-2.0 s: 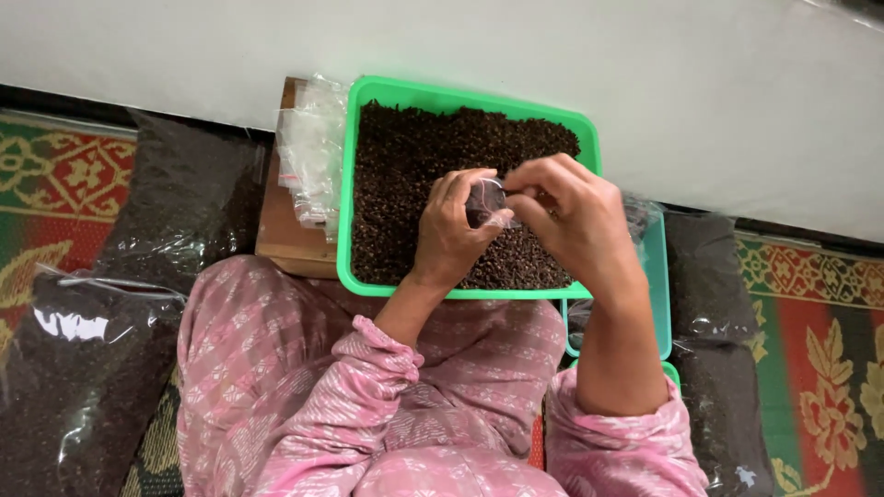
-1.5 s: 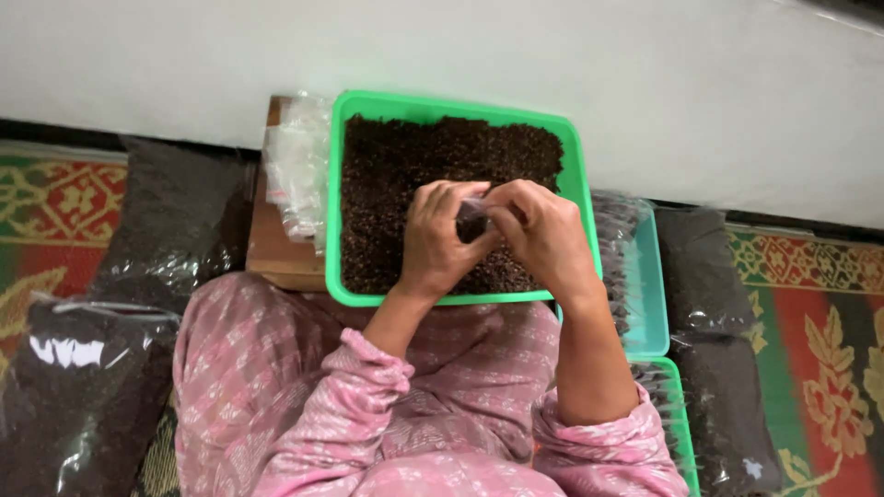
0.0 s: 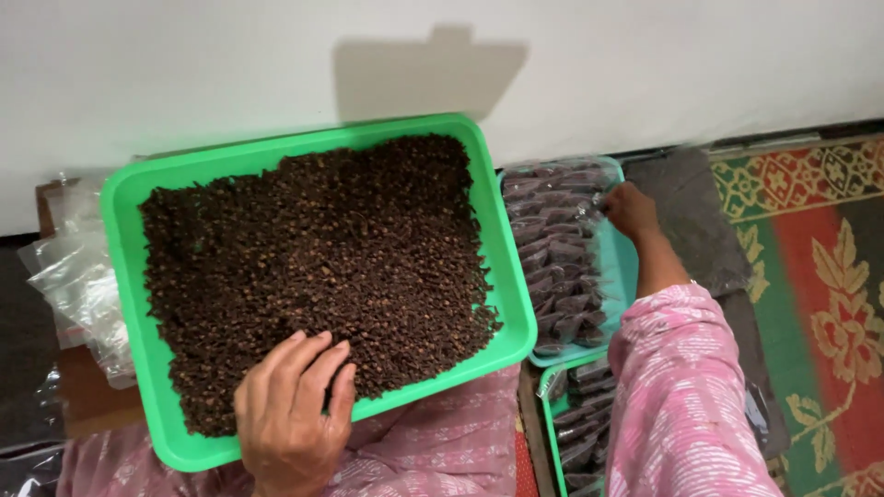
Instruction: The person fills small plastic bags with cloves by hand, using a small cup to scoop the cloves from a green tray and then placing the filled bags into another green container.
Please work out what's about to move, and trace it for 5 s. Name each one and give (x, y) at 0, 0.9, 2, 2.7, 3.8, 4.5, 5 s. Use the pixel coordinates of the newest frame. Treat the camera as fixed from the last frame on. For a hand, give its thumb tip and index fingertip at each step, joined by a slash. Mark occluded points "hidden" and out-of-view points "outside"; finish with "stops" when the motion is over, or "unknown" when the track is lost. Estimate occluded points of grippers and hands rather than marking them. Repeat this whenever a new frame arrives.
small clear zip bag with red seal: hidden hidden (85, 297) (82, 283) (63, 381) (274, 380) (300, 369)
left hand: (348, 360)/(343, 345) (47, 433)/(71, 414) (158, 338)/(142, 357) (141, 309)/(124, 319) outside (296, 381)/(234, 319) (319, 366)/(289, 367)
right hand: (613, 210)/(608, 215) (376, 342)/(354, 336) (382, 336)/(358, 337) (382, 338)/(357, 338) (379, 335)/(354, 330) (326, 363)/(298, 314) (355, 365)/(347, 322)

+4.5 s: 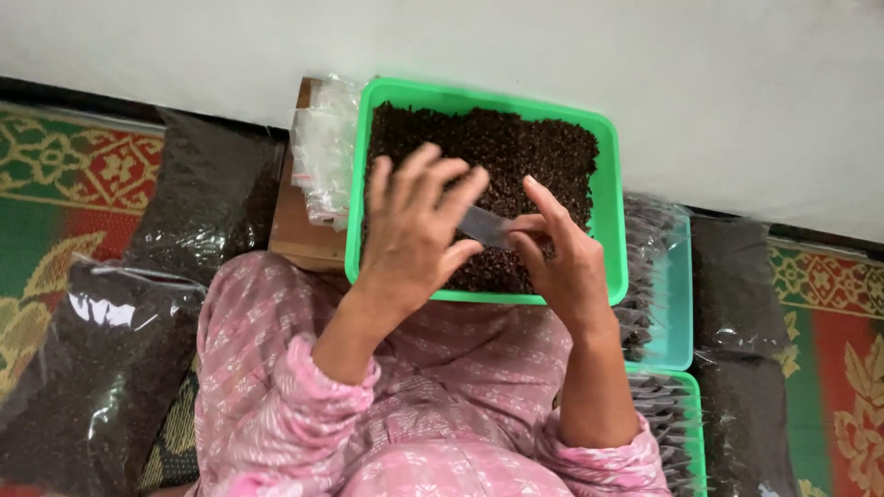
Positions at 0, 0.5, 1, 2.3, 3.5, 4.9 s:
small clear zip bag with red seal: (485, 226) (486, 236) (485, 246) (490, 242) (513, 251) (465, 199)
left hand: (474, 248)/(485, 170) (490, 244)/(474, 236) (504, 255)/(505, 226) (507, 252)/(488, 246) (515, 299)/(520, 193) (497, 216)/(472, 188)
right hand: (509, 235)/(528, 180) (545, 233)/(566, 190) (512, 240)/(507, 230) (515, 248)/(514, 248) (555, 236)/(534, 238) (548, 260)/(583, 208)

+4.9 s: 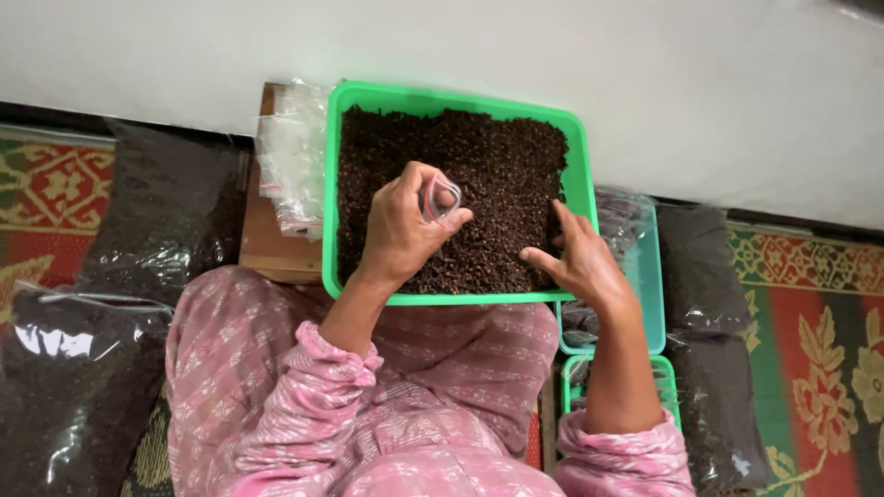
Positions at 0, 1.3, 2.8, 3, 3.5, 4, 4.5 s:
small clear zip bag with red seal: (439, 200) (464, 169) (475, 175) (471, 183) (465, 178) (468, 185) (470, 185)
left hand: (472, 216)/(446, 189) (484, 181)/(456, 174) (496, 199)/(469, 166) (502, 204)/(473, 177) (487, 189)/(463, 166) (491, 198)/(467, 171) (480, 180)/(463, 184)
right hand: (524, 256)/(555, 203) (481, 180)/(468, 150) (473, 208)/(460, 197) (478, 214)/(465, 196) (528, 274)/(543, 216) (484, 227)/(486, 197) (498, 186)/(484, 157)

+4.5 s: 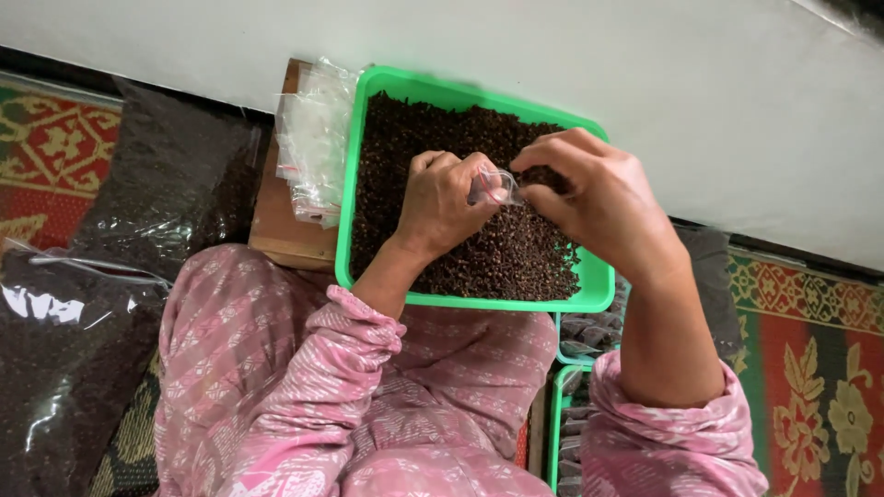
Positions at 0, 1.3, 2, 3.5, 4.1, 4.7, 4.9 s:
small clear zip bag with red seal: (493, 188) (516, 165) (524, 180) (492, 183) (489, 179) stops
left hand: (504, 184)/(485, 186) (507, 199)/(504, 173) (504, 172)/(516, 171) (515, 200)/(501, 161) (511, 193)/(486, 170) (507, 191)/(492, 169) (503, 193)/(491, 168)
right hand: (527, 193)/(517, 162) (521, 206)/(529, 177) (546, 202)/(553, 195) (536, 221)/(531, 202) (503, 179)/(492, 150) (547, 282)/(570, 227) (527, 276)/(549, 217)

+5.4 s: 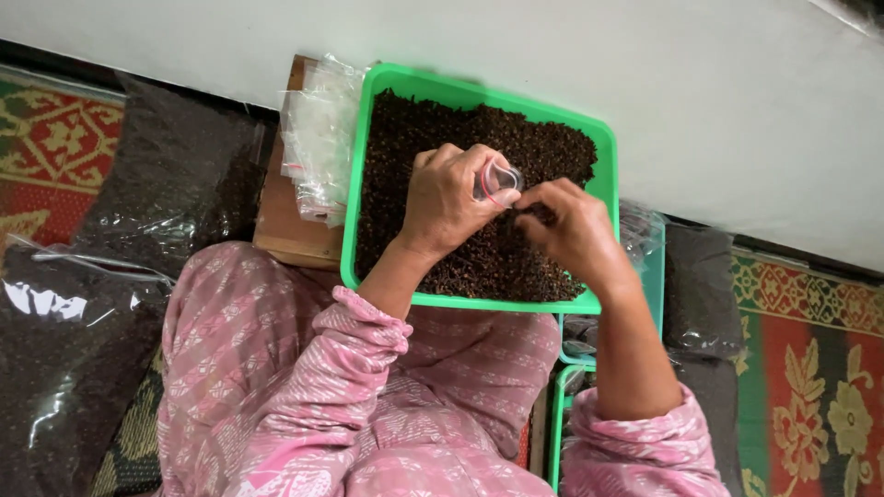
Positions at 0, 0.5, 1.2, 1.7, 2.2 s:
right hand: (523, 222)/(519, 204) (510, 177)/(506, 153) (553, 283)/(570, 229) (515, 260)/(533, 200) (536, 189)/(530, 154)

